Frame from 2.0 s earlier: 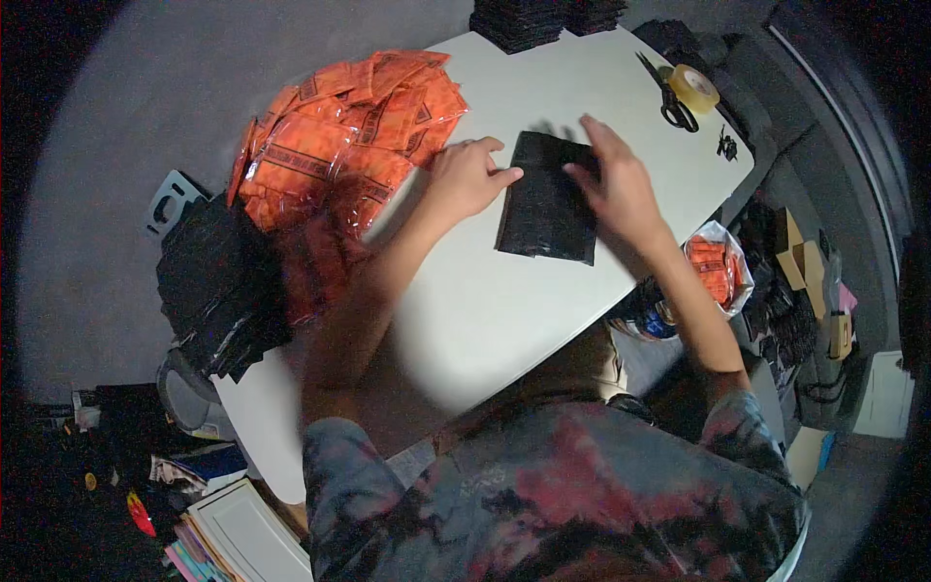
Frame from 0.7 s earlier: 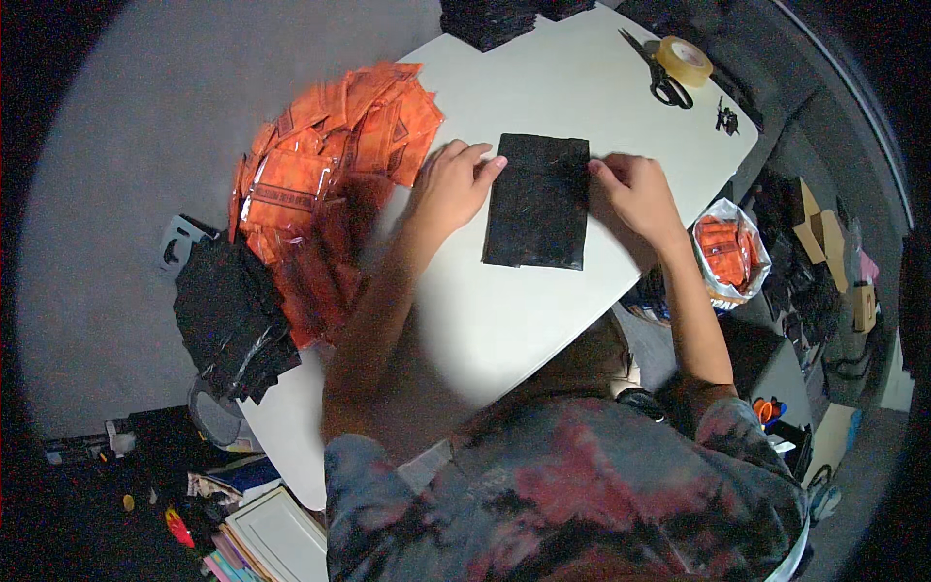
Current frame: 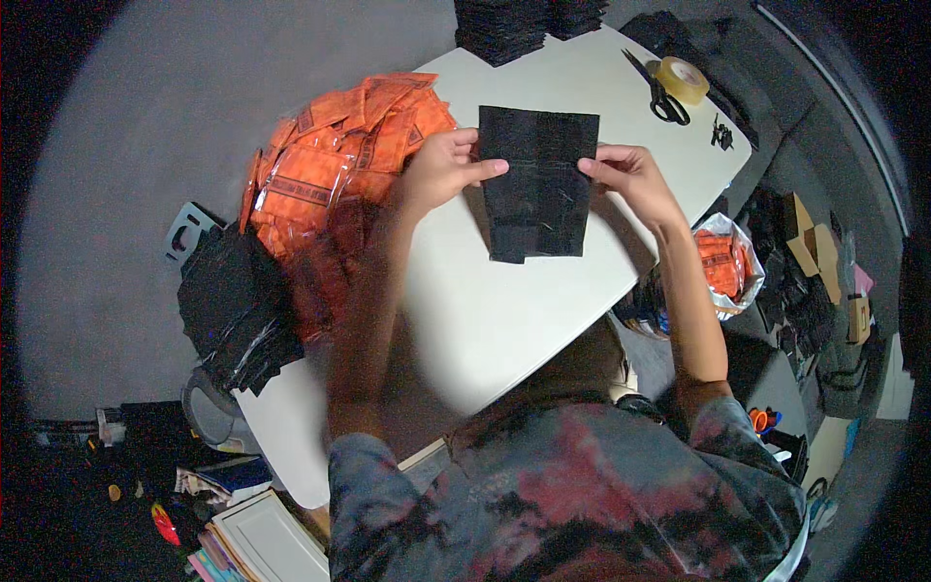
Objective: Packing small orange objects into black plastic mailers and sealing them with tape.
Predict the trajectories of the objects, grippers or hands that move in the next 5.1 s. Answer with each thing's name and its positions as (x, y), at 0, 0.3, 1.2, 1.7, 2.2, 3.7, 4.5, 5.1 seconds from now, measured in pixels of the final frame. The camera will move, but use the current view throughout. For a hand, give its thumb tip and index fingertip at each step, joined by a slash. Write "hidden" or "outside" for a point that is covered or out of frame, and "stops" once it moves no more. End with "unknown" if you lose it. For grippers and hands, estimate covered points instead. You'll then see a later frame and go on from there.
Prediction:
black plastic mailer: (537, 182) (536, 196) (543, 249) (540, 261) (540, 262) (538, 269) (543, 266) (507, 267)
left hand: (504, 163)/(497, 139) (493, 184)/(483, 166) (508, 225)/(504, 200) (503, 272)/(501, 255) (504, 271)/(498, 256) (515, 274)/(525, 237) (518, 274)/(522, 247) (484, 278)/(488, 253)
right hand: (578, 166)/(580, 176) (590, 176)/(602, 190) (585, 209)/(584, 196) (593, 244)/(587, 239) (574, 238)/(557, 215) (554, 274)/(545, 224) (577, 278)/(567, 246) (545, 252)/(525, 239)

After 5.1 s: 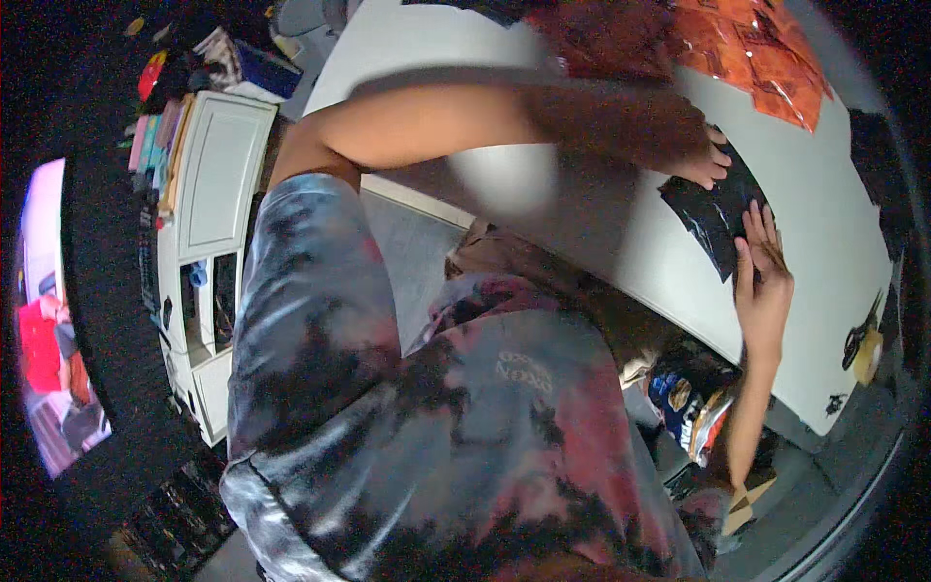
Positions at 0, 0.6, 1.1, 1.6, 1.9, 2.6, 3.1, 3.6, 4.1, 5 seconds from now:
black plastic mailer: (714, 204) (643, 145) (637, 168) (636, 166) (630, 162) (638, 168) (716, 219) (765, 260) stops
strip of clear tape: hidden hidden hidden (435, 149) (570, 140) (655, 146) (748, 200) (797, 256) (801, 261) (780, 251)
left hand: (685, 180)/(706, 174) (499, 260)/(508, 266) (405, 186)/(428, 188) (420, 164)/(419, 174) (551, 155)/(546, 140) (627, 143)/(625, 134) (701, 218)/(740, 188) (771, 245)/(789, 232) (762, 243)/(780, 243) (771, 238)/(783, 238)
right hand: (746, 241)/(746, 214) (701, 176)/(684, 148) (695, 200)/(675, 178) (690, 210)/(667, 177) (684, 216)/(661, 173) (678, 168)/(667, 154) (759, 227)/(753, 227) (805, 279)/(796, 275) (815, 284)/(805, 280) (791, 258)/(777, 275)

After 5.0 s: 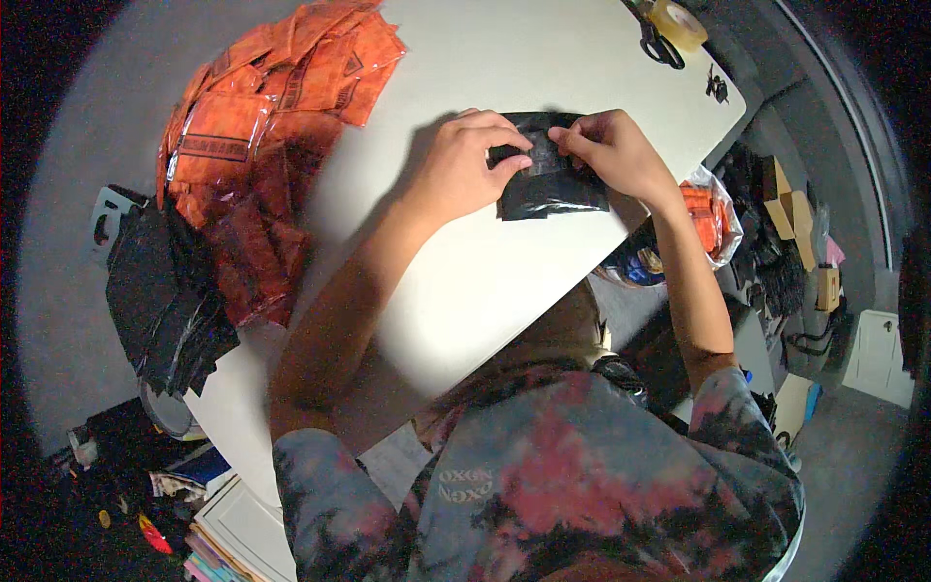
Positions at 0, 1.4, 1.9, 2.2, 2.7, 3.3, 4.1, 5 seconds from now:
black plastic mailer: (551, 169) (550, 170) (552, 170) (551, 170) (546, 168) (544, 165) (553, 139) (546, 136)
left hand: (523, 161)/(528, 145) (521, 163)/(524, 143) (519, 159)/(536, 137) (506, 170)/(533, 162) (501, 173)/(530, 165) (476, 142)/(496, 136) (490, 105)/(481, 68) (541, 192)/(505, 108)
right hand: (554, 137)/(567, 158) (552, 138)/(575, 158) (551, 145)/(571, 153) (552, 146)/(575, 151) (563, 151)/(562, 126) (526, 235)/(533, 159) (567, 101)/(576, 58) (527, 166)/(520, 96)

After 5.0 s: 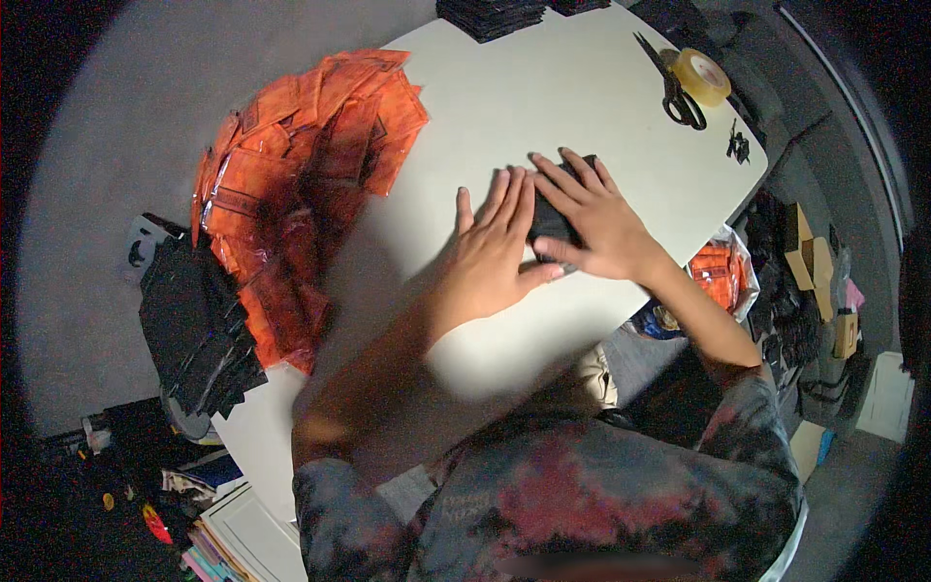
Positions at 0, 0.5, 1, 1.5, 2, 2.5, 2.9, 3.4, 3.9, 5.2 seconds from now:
black plastic mailer: (557, 215) (549, 237) (547, 235) (560, 237) (606, 308) outside outside outside stops
left hand: (552, 267)/(521, 182) (547, 236)/(518, 170) (550, 255)/(513, 184) (535, 225)/(500, 167) (529, 210)/(502, 164) (521, 201)/(501, 156) (526, 208)/(506, 159) (530, 211)/(511, 166) (528, 222)/(511, 172) (234, 348)/(207, 336)
right hand: (539, 242)/(536, 169) (538, 274)/(538, 184) (538, 277)/(531, 187) (568, 336)/(571, 240) (689, 316)/(656, 278) outside outside outside (505, 107)/(494, 97) (491, 119)/(478, 101)

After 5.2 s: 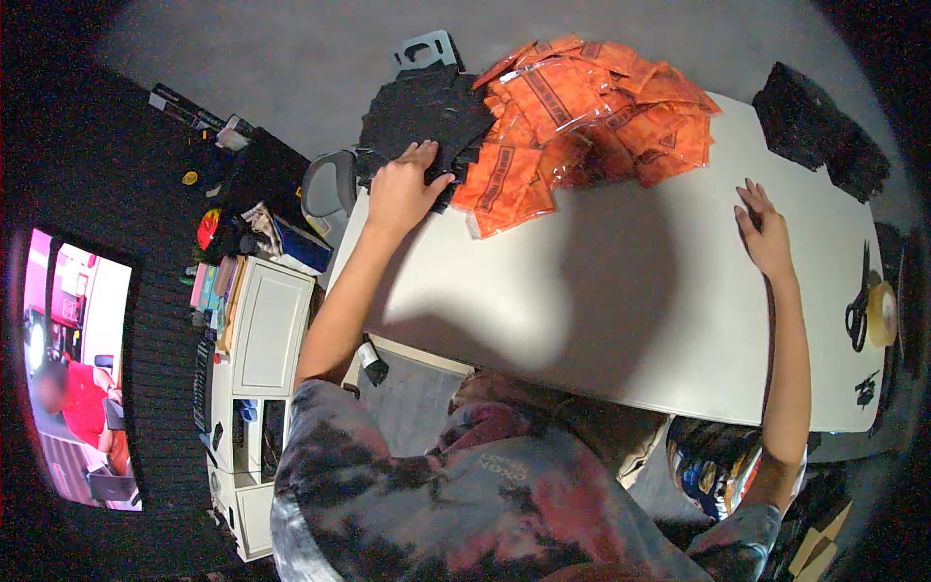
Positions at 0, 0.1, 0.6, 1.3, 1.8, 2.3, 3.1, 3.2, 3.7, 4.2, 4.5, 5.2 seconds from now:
black plastic mailer: (426, 128) (427, 128) (674, 93) (711, 267) (714, 258) (707, 255) (695, 254) (696, 254) (708, 255) (704, 256) (696, 263) (699, 267)
orange packet in clear wrap: hidden hidden hidden hidden hidden hidden hidden hidden hidden (575, 112) (681, 154) (751, 246)
left hand: (444, 171)/(432, 145) (440, 173)/(430, 149) (623, 128)/(640, 103) (687, 269)/(703, 222) (675, 299)/(690, 209) (668, 284)/(679, 205) (666, 282)/(673, 200) (673, 280)/(682, 200) (689, 275)/(698, 214) (585, 121)/(568, 118) (671, 189)/(686, 177) (681, 260)/(698, 227)
right hand: (740, 210)/(741, 190) (740, 211)/(741, 190) (745, 209)/(747, 188) (729, 216)/(727, 198) (671, 271)/(702, 211) (679, 276)/(706, 217) (692, 280)/(728, 217) (693, 280)/(727, 216) unknown

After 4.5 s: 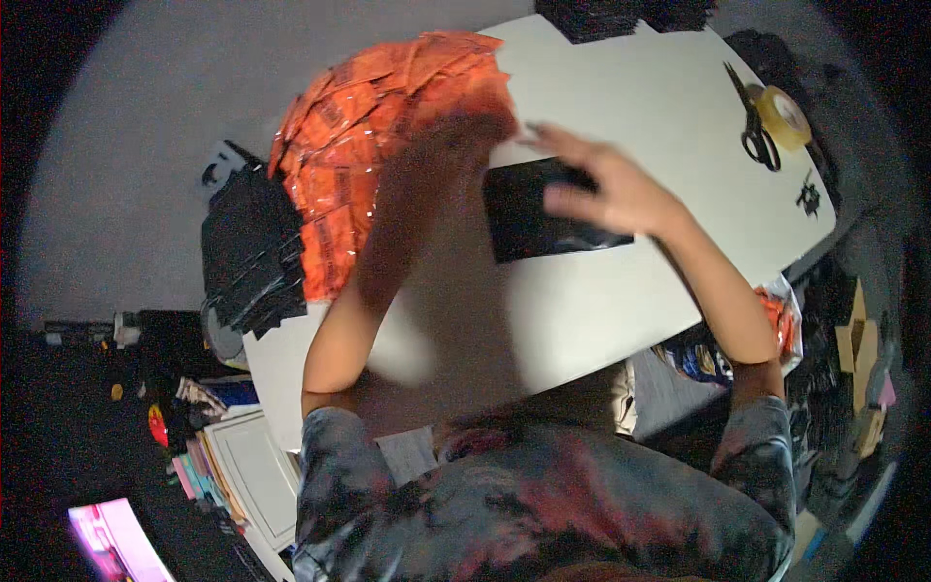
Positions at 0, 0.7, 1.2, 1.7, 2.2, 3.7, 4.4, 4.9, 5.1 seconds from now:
orange packet in clear wrap: (473, 116) (608, 147) (614, 127) (620, 131) (625, 135) (614, 109) (618, 110) (619, 95) (638, 92)
left hand: (483, 157)/(492, 134) (539, 213)/(539, 169) (584, 223)/(585, 167) (580, 231)/(584, 171) (582, 151)/(611, 138) (580, 95)/(563, 90) (603, 116)/(598, 82) (590, 69)/(577, 41) (591, 124)/(586, 91)
right hand: (560, 196)/(555, 135) (619, 139)/(627, 116) (590, 134)/(581, 99) (593, 124)/(589, 89) (672, 134)/(649, 115) (637, 95)/(646, 105) (644, 106)/(647, 114) (648, 94)/(643, 80) (663, 97)/(657, 87)

